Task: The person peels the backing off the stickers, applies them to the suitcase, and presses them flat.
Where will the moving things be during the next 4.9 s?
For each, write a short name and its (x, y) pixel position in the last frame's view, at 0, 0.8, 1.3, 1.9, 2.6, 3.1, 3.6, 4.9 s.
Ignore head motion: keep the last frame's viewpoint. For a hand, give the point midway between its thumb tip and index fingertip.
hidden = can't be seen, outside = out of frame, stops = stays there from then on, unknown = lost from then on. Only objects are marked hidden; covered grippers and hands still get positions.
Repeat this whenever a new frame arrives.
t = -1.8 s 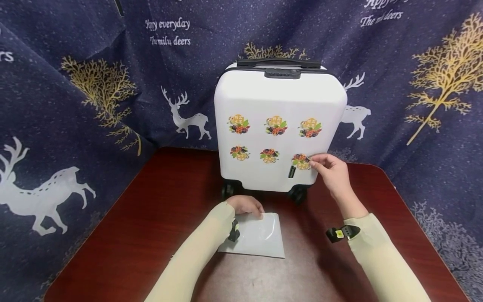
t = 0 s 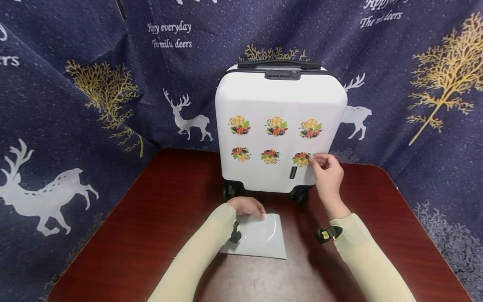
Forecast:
right hand: (312, 156) (312, 156) (311, 158) (315, 159) (317, 160) (307, 185) (297, 208) (283, 223)

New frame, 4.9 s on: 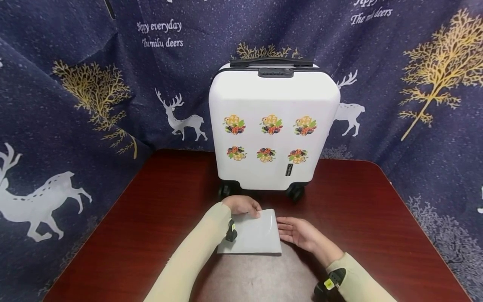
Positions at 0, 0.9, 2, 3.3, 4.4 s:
left hand: (259, 219) (259, 219) (260, 214) (222, 230) (222, 234)

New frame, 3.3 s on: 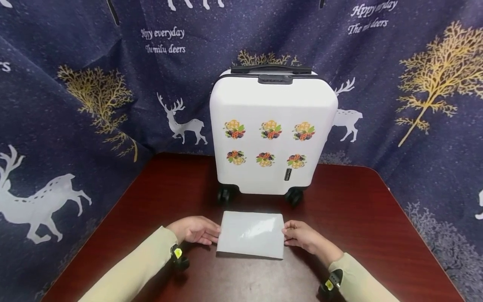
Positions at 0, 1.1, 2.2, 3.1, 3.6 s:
glossy white backing sheet: (251, 234) (253, 231) (257, 223) (260, 214) (259, 213)
left hand: (221, 233) (221, 237) (227, 226) (231, 219) (230, 217)
right hand: (281, 233) (282, 229) (286, 219) (289, 211) (288, 212)

